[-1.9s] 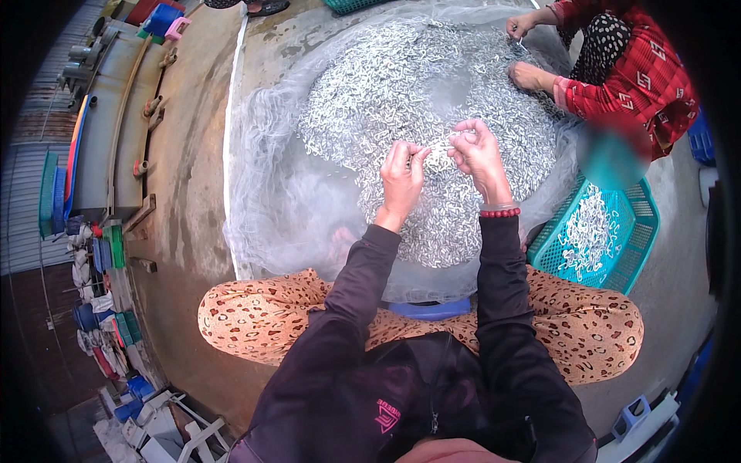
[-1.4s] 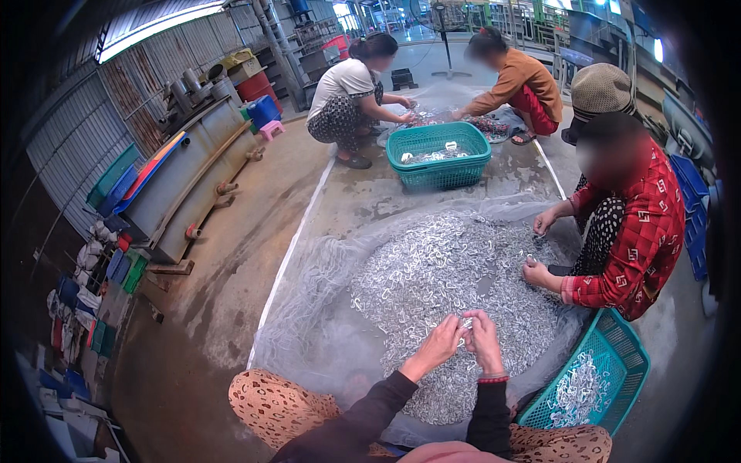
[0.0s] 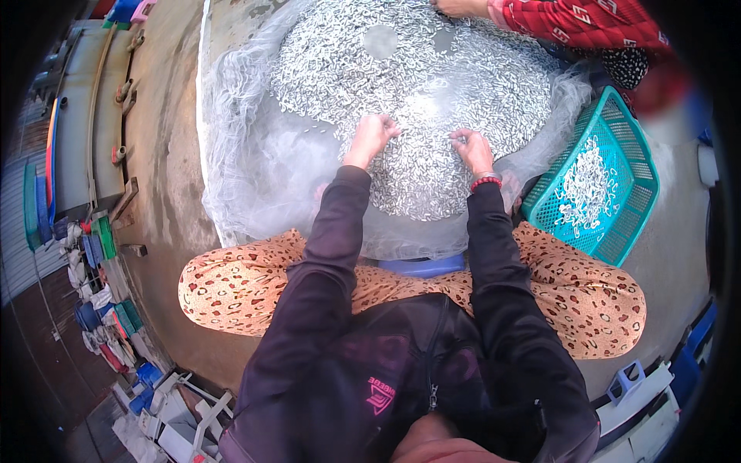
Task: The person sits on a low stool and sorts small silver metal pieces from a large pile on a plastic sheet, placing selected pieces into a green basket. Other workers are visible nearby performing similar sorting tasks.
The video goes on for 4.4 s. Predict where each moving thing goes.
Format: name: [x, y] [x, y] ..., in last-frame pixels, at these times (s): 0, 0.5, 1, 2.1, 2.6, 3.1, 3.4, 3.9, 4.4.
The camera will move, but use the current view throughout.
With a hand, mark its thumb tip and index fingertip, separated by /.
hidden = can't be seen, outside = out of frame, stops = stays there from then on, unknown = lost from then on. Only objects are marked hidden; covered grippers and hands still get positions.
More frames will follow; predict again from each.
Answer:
handful of silver metal hooks: [480, 116] [463, 121] [470, 123] [460, 108] [439, 112] [492, 96] hidden hidden hidden
small bunch of silver metal hooks: [367, 115] [385, 116] hidden [319, 144] hidden hidden hidden hidden hidden
left hand: [399, 131]/[392, 126] [390, 96]/[387, 106] [411, 111]/[402, 111] [322, 128]/[324, 130] [346, 116]/[342, 114] [366, 81]/[367, 72] [351, 123]/[344, 114] [368, 110]/[366, 105] [355, 104]/[364, 103]
right hand: [455, 145]/[456, 136] [465, 110]/[456, 104] [470, 98]/[453, 97] [467, 91]/[461, 93] [458, 86]/[419, 76] [509, 85]/[494, 72] [600, 149]/[605, 155] [418, 109]/[417, 97] [416, 143]/[413, 137]

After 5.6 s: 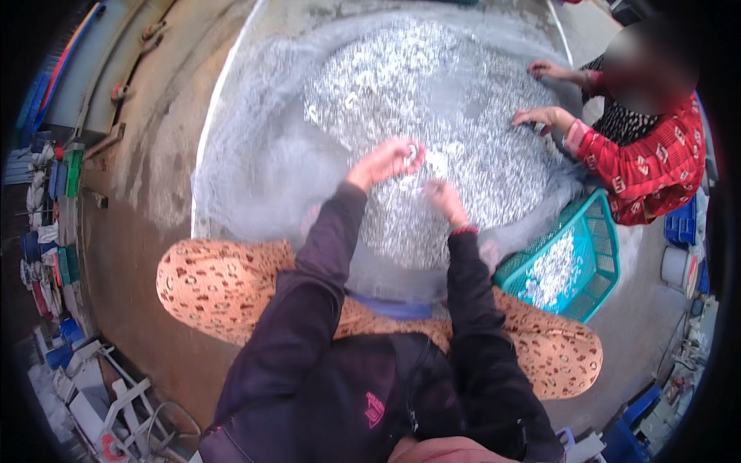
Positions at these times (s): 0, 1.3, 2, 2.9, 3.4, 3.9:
handful of silver metal hooks: [411, 156] hidden [421, 148] [409, 172] [402, 170] hidden
left hand: [408, 150]/[419, 148] [415, 177]/[409, 176] [436, 158]/[436, 154] [426, 170]/[428, 162] [403, 138]/[426, 154] [420, 191]/[413, 185]
right hand: [425, 193]/[426, 189] [471, 174]/[469, 168] [457, 182]/[455, 184] [454, 176]/[453, 180] [426, 177]/[430, 175] [473, 175]/[471, 173]

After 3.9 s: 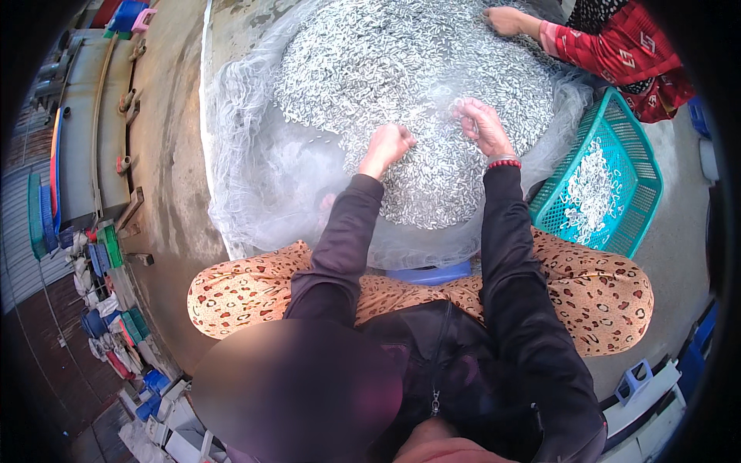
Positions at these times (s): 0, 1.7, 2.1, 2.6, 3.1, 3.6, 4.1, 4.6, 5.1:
handful of silver metal hooks: hidden [464, 117] [518, 111] hidden hidden hidden hidden hidden hidden
left hand: [416, 143]/[409, 140] [421, 85]/[424, 86] [431, 70]/[428, 63] [423, 92]/[434, 81] [428, 108]/[431, 108] [415, 122]/[414, 114] [398, 111]/[399, 106] [414, 114]/[406, 109] [414, 125]/[416, 117]
right hand: [461, 108]/[459, 107] [481, 100]/[468, 95] [532, 107]/[521, 92] [567, 132]/[579, 119] [468, 133]/[473, 131] [470, 112]/[465, 106] [465, 112]/[456, 105] [468, 115]/[456, 105] [473, 116]/[464, 103]

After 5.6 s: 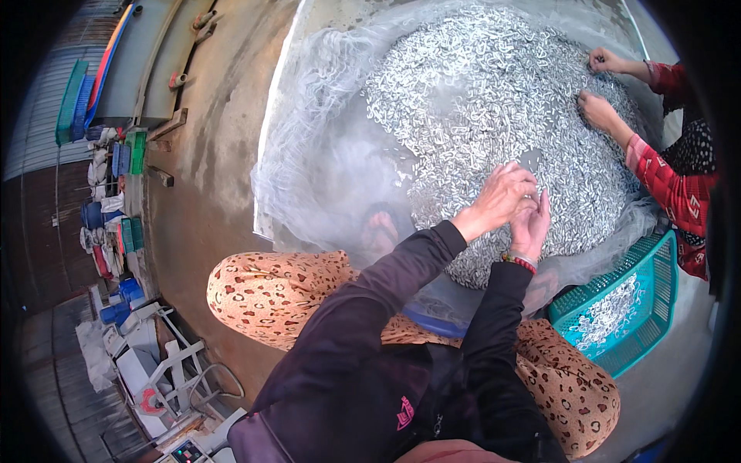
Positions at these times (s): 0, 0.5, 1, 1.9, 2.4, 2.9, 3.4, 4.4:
handful of silver metal hooks: [529, 203] [532, 201] [545, 216] [540, 222] [538, 225] [534, 226] [525, 219] [507, 203]
left hand: [530, 198]/[533, 190] [387, 112]/[373, 104] [438, 151]/[431, 142] [500, 195]/[504, 187] [492, 191]/[497, 172] [489, 186]/[493, 180] [488, 196]/[494, 178] [502, 192]/[501, 185]
right hand: [544, 192]/[529, 178] [544, 194]/[548, 173] [557, 206]/[553, 177] [534, 231]/[536, 224] [538, 208]/[537, 205] [538, 212]/[534, 205] [554, 211]/[546, 213] [525, 197]/[518, 194]

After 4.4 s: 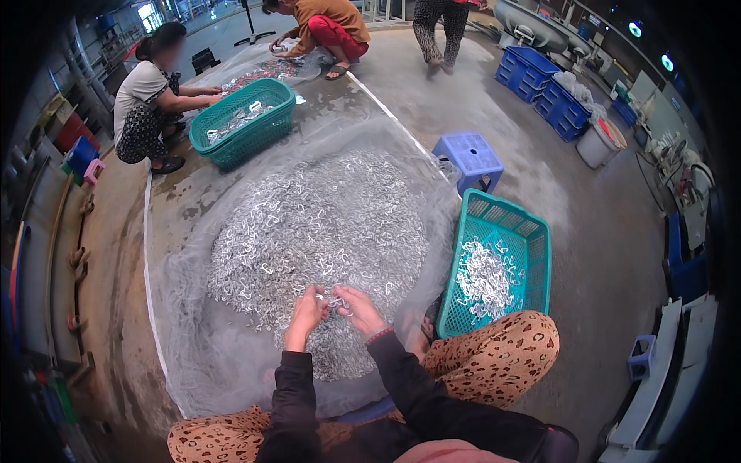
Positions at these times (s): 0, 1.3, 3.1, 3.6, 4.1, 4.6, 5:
left hand: [325, 298]/[323, 294] [312, 279]/[311, 284] [290, 294]/[292, 284] [265, 310]/[267, 309] [291, 302]/[289, 311] [300, 287]/[303, 288] [334, 294]/[328, 296]
right hand: [341, 288]/[337, 290] [367, 308]/[374, 303] [369, 280]/[356, 279] [367, 291]/[373, 284] [380, 280]/[388, 276] [362, 295]/[364, 292] [384, 285]/[387, 280]

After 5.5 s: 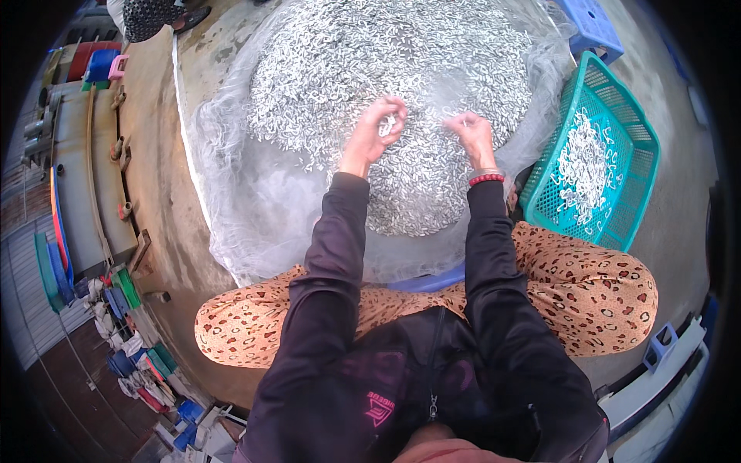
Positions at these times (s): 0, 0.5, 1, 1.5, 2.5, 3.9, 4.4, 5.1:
left hand: [396, 110]/[402, 109] [411, 123]/[412, 128] [390, 105]/[390, 106] [404, 120]/[398, 125] [378, 79]/[375, 72] [390, 146]/[390, 140] [355, 126]/[365, 142] [344, 134]/[357, 132]
right hand: [446, 120]/[454, 127] [461, 108]/[459, 105] [439, 140]/[445, 140] [510, 107]/[504, 109] [617, 139]/[634, 149] [429, 149]/[430, 154] [440, 144]/[430, 134] [418, 161]/[418, 150]

